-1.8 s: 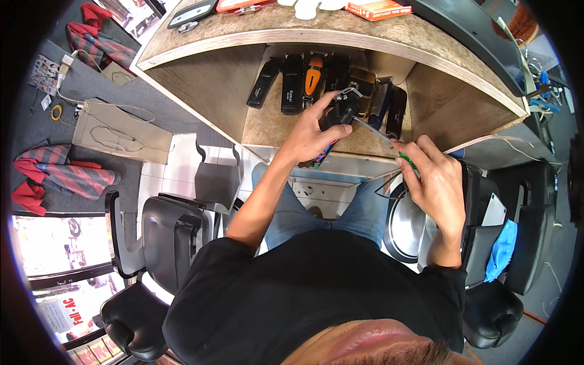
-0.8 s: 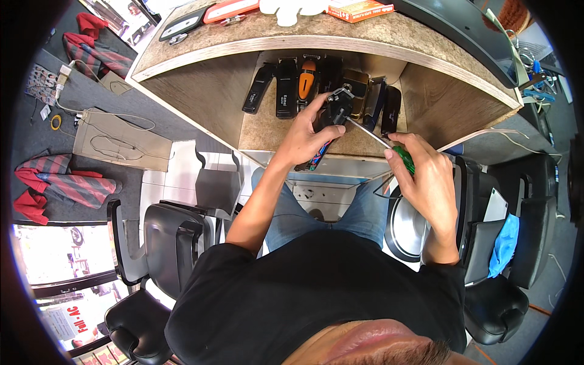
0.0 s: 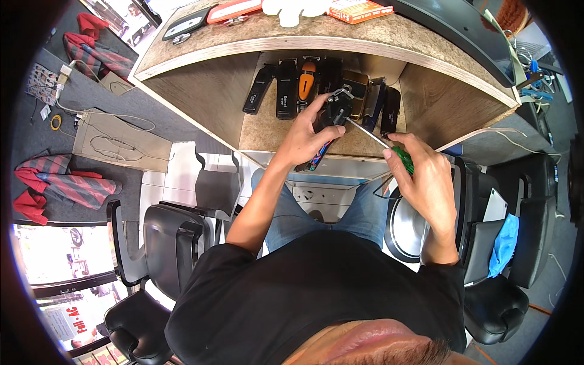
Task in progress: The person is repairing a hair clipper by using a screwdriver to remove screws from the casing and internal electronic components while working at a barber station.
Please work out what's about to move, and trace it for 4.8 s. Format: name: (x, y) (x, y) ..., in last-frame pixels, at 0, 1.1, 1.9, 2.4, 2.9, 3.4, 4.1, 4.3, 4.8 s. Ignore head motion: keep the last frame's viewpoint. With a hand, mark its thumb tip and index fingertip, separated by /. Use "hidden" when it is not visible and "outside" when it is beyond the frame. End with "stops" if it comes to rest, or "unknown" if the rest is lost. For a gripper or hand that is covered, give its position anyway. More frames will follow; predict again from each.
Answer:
right hand: (390, 152)/(397, 141) (402, 151)/(409, 134) (400, 161)/(407, 137) (405, 152)/(413, 139) (397, 169)/(408, 145) (406, 168)/(419, 150) (403, 170)/(417, 151) (399, 172)/(413, 154) (410, 160)/(415, 152)

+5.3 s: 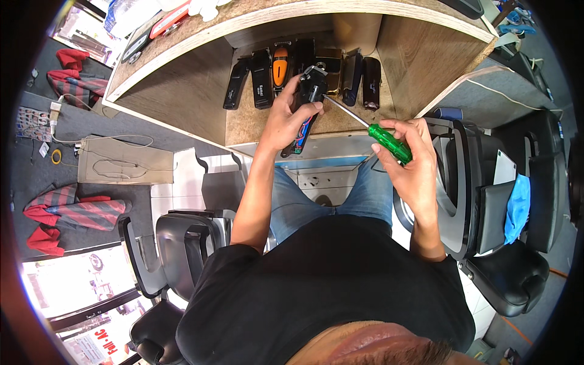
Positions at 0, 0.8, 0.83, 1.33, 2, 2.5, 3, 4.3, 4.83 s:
green-handled screwdriver: (370, 128) (370, 130) (369, 130) (360, 112) (339, 89) (336, 94) stops
right hand: (379, 148)/(385, 124) (378, 149)/(383, 126) (378, 149)/(382, 128) (358, 124)/(368, 114) (327, 101)/(335, 96) stops

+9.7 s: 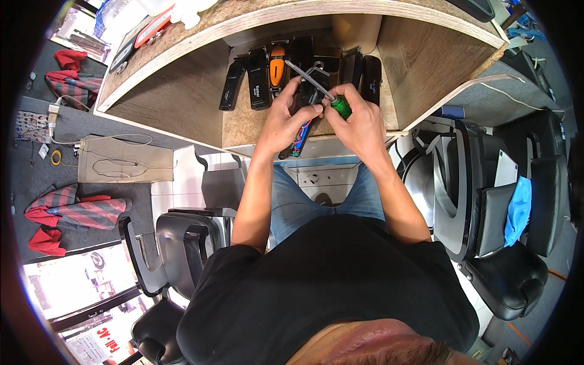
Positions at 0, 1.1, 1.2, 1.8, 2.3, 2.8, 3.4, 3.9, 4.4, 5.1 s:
green-handled screwdriver: (331, 98) (330, 98) (330, 98) (331, 97) (334, 96) (387, 108) (378, 105) (330, 117) (350, 102) (328, 99)
right hand: (328, 106)/(333, 96) (327, 105)/(334, 96) (327, 105)/(333, 96) (328, 105)/(335, 96) (331, 104)/(337, 95) (371, 113)/(376, 111) (369, 113)/(373, 107) (320, 122)/(328, 119) (333, 110)/(339, 95) (317, 113)/(321, 82)

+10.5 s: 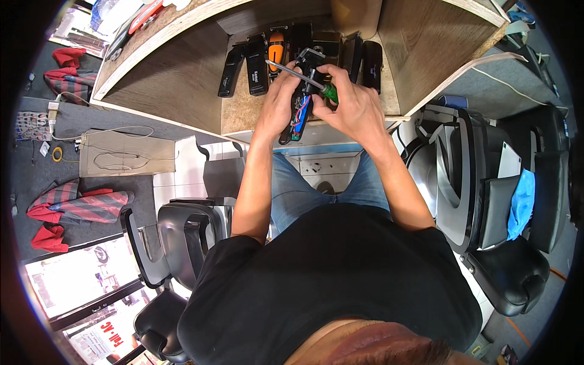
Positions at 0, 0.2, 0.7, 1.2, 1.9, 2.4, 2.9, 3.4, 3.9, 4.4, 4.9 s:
green-handled screwdriver: (322, 88) (322, 87) (322, 89) (322, 88) (330, 78) (332, 77) (332, 79) (324, 87) stops
left hand: (293, 74)/(294, 66) (294, 74)/(299, 66) (293, 72)/(291, 65) (291, 74)/(291, 66) (301, 73)/(302, 64) (307, 74)/(305, 65) (301, 72)/(302, 66) (297, 75)/(298, 65) (293, 74)/(297, 65) (293, 72)/(294, 66) (289, 69)/(298, 66)
right hand: (317, 98)/(326, 70) (316, 98)/(325, 70) (316, 98)/(326, 70) (315, 99)/(326, 71) (315, 86)/(332, 72) (316, 85)/(336, 75) (320, 86)/(329, 65) (319, 103)/(318, 63) (319, 99)/(319, 66) (319, 99)/(317, 68) (324, 100)/(318, 69)

